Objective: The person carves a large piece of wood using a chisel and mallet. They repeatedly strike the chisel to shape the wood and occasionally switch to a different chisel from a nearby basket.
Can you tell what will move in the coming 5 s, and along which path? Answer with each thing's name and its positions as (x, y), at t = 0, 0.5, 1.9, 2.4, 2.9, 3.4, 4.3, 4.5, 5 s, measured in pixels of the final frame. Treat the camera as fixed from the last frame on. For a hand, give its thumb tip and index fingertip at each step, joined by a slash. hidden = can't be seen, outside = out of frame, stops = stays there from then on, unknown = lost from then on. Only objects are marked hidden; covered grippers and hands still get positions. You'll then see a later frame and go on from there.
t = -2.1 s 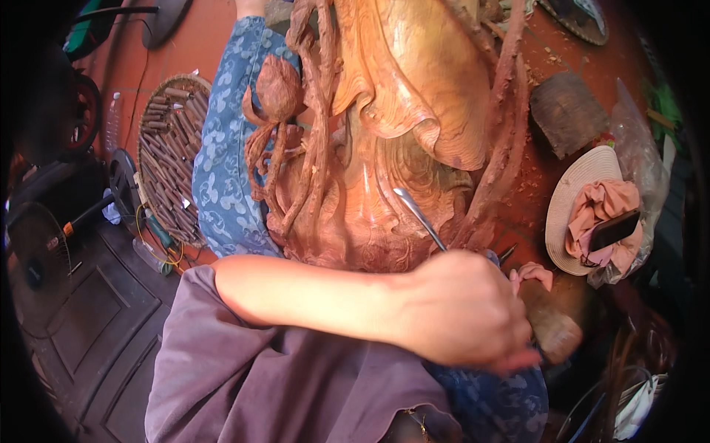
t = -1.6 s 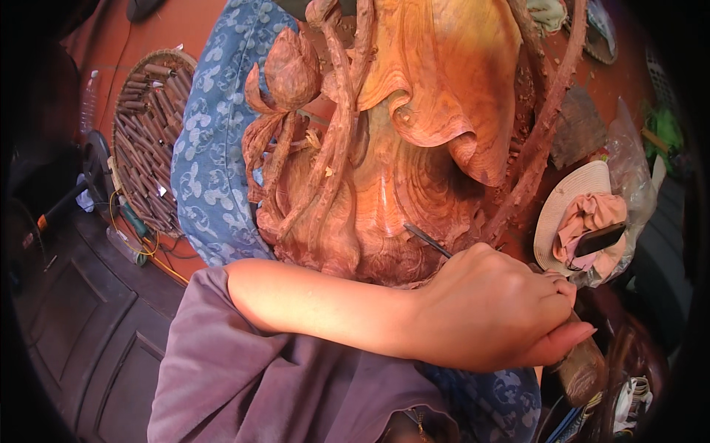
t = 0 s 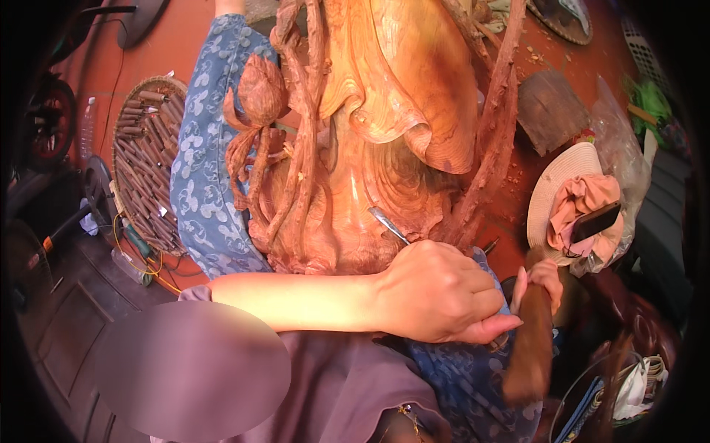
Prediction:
wood-handled gouge chisel: (402, 237) (416, 243) (404, 231) (397, 225) (395, 222) (424, 273) (415, 249) (411, 248) (401, 246)
wooden mallet: (532, 332) (533, 328) (527, 320) (515, 312) (510, 300) (547, 288) (572, 341) (552, 344) (534, 352)
left hand: (503, 324)/(467, 308) (500, 348)/(466, 325) (522, 283)/(482, 280) (504, 287)/(466, 280) (495, 292)/(461, 283) (497, 407)/(472, 369) (521, 371)/(474, 337) (505, 370)/(460, 342) (480, 361)/(445, 337)
right hand: (521, 267)/(535, 277) (509, 263)/(523, 269) (495, 266)/(509, 273) (494, 263)/(509, 269) (493, 255)/(508, 256) (489, 268)/(512, 261) (515, 291)/(536, 292) (527, 288)/(544, 297) (533, 287)/(545, 300)

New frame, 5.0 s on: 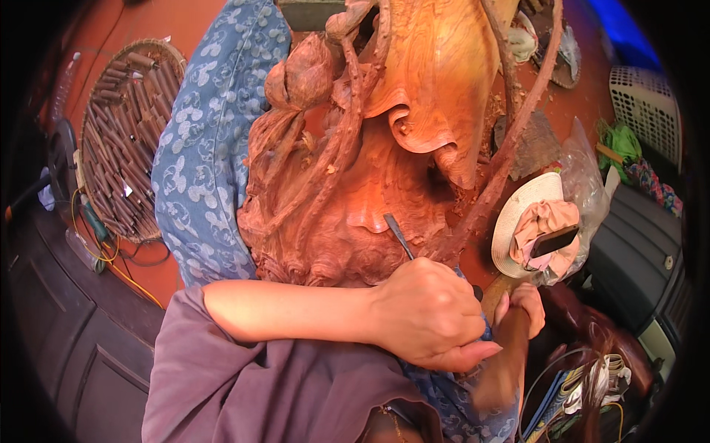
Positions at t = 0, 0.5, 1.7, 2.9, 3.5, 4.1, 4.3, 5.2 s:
wood-handled gouge chisel: (407, 249) (400, 242) (411, 271) (394, 244) (385, 236) (376, 255) (352, 293) (125, 182)
wooden mallet: (507, 349) (495, 343) (515, 349) (488, 371) (462, 351) (465, 357) (503, 343) (495, 297)
left hand: (479, 350)/(449, 332) (461, 340)/(435, 323) (474, 368)/(446, 355) (446, 344)/(420, 332) (418, 331)/(398, 322) (416, 351)/(394, 344) (428, 383)/(400, 369) (129, 203)/(140, 182)
right hand: (504, 294)/(516, 305) (503, 288)/(514, 300) (492, 298)/(514, 303) (501, 307)/(513, 321) (498, 295)/(506, 307) (485, 296)/(499, 309) (477, 298)/(501, 300) (447, 269)/(462, 261)

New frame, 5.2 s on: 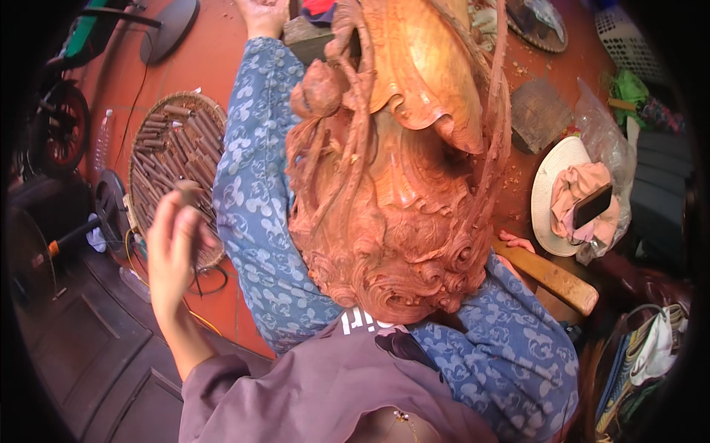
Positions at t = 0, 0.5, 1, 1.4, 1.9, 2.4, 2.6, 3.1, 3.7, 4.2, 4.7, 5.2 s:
wood-handled gouge chisel: (186, 197) (190, 237) hidden hidden hidden hidden hidden hidden hidden hidden hidden hidden
wooden mallet: (546, 275) (563, 255) (561, 258) (559, 260) (556, 263) (595, 303) (565, 336) (561, 337) (574, 339) (576, 329) (585, 340) (576, 355)
flat chisel with metal ferrule: hidden hidden hidden hidden hidden (416, 268) (455, 259) (451, 253) (451, 256) (448, 240) (445, 235) (438, 228)
left hand: (192, 212)/(199, 198) (194, 241)/(195, 240) (198, 234)/(194, 237) (192, 192)/(188, 195) (172, 186)/(162, 193) (464, 389)/(481, 360) (485, 386)/(465, 352) (497, 375)/(469, 341) (473, 401)/(491, 340) (496, 391)/(479, 335) (512, 359)/(474, 317) (504, 349)/(466, 311)
right hand: (495, 256)/(508, 245) (516, 253)/(528, 247) (532, 262)/(543, 256) (535, 285)/(546, 280) (506, 277)/(518, 270) (553, 260)/(568, 257) (542, 263)/(561, 264) (532, 271)/(550, 271) (539, 267)/(556, 267) (547, 263)/(565, 265) (567, 270)/(585, 276) (578, 278)/(592, 288)

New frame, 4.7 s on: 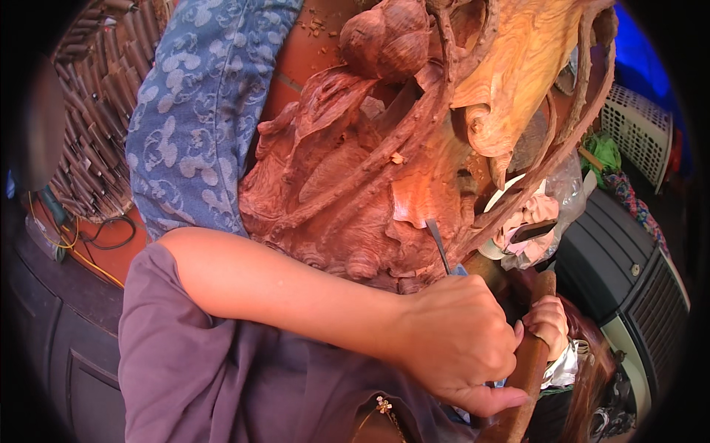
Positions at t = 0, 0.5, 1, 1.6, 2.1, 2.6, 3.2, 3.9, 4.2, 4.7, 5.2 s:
wooden mallet: (526, 371) (515, 379) (497, 370) (490, 368) (480, 355) (529, 362) (522, 374) (502, 364) (490, 350) (486, 348) (518, 362)
flat chisel with metal ferrule: (446, 266) (443, 258) (436, 254) (426, 249) (425, 242) (450, 264) (450, 253) (440, 248) (435, 240) (428, 237) (452, 251)
left hand: (498, 404)/(466, 362) (486, 390)/(459, 355) (470, 378)/(448, 346) (465, 361)/(442, 337) (462, 350)/(443, 334) (511, 374)/(482, 357) (514, 351)/(483, 341) (492, 341)/(470, 332) (481, 335)/(465, 326) (474, 338)/(457, 327) (514, 339)/(482, 332)
right hand: (523, 309)/(538, 322) (528, 317)/(539, 332) (524, 307)/(532, 321) (509, 301)/(520, 313) (505, 295)/(516, 308) (511, 302)/(525, 313) (515, 307)/(529, 318) (502, 299)/(517, 308) (501, 295)/(513, 306) (489, 292)/(503, 300) (493, 319)/(516, 313)

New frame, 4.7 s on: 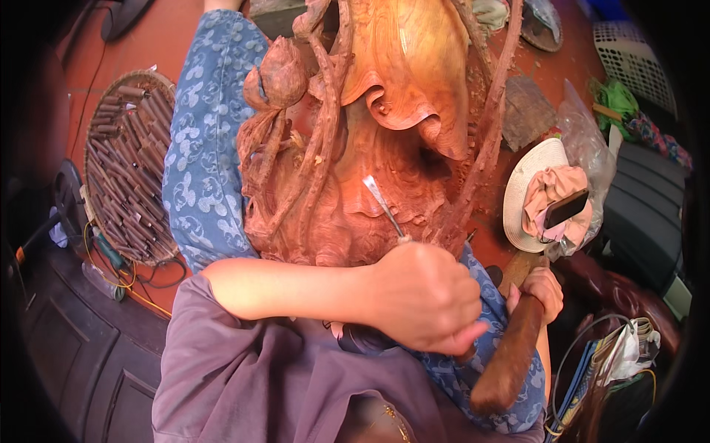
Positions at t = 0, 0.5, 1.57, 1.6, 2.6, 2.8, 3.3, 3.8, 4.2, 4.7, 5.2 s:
wooden mallet: (516, 343) (552, 354) (504, 325) (505, 326) (497, 333) (500, 349) (493, 353) (491, 336) (502, 362) (495, 355) (491, 349)
flat chisel with metal ferrule: (397, 227) (417, 234) (398, 226) (396, 223) (391, 208) (393, 244) (392, 228) (398, 210) (395, 238) (388, 228) (385, 223)
left hand: (472, 326)/(449, 315) (512, 320)/(471, 316) (474, 311)/(444, 305) (473, 311)/(444, 305) (463, 300)/(439, 293) (449, 350)/(425, 336) (447, 331)/(419, 318) (441, 317)/(418, 305) (441, 344)/(416, 331) (434, 334)/(411, 319) (426, 324)/(409, 311)
right hand: (511, 280)/(527, 286) (516, 308)/(543, 297) (509, 276)/(527, 286) (509, 276)/(527, 286) (506, 274)/(522, 284) (502, 285)/(524, 293) (502, 290)/(530, 301) (513, 283)/(530, 292) (509, 297)/(532, 307) (510, 289)/(530, 300) (504, 289)/(526, 296)

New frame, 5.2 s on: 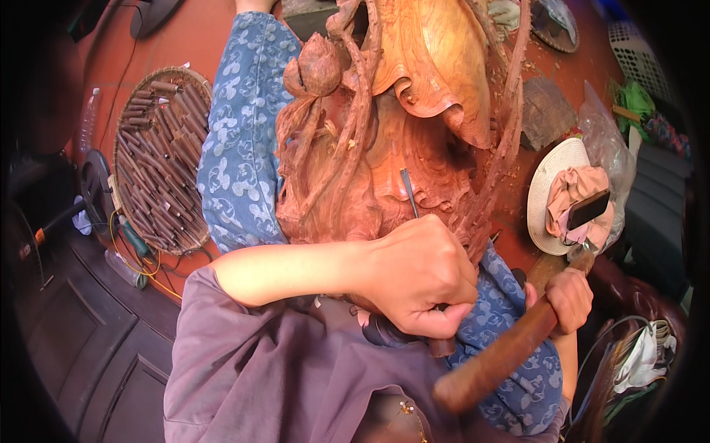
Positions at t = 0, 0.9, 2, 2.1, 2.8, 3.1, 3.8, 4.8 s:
wooden mallet: (514, 344) (512, 344) (509, 338) (508, 336) (508, 323) (504, 336) (497, 351) (499, 344)
flat chisel with metal ferrule: (415, 208) (418, 230) (417, 202) (415, 199) (418, 193) (410, 222) (409, 207) (417, 217)
left hand: (452, 310)/(436, 296) (453, 334)/(431, 319) (460, 301)/(439, 288) (456, 301)/(438, 286) (450, 302)/(434, 289) (434, 330)/(418, 312) (433, 317)/(417, 294) (438, 327)/(423, 310)
right hand: (528, 284)/(549, 290) (509, 299)/(545, 292) (527, 273)/(545, 283) (528, 276)/(546, 286) (530, 273)/(546, 282) (522, 285)/(543, 291) (530, 282)/(543, 296) (524, 278)/(535, 289)

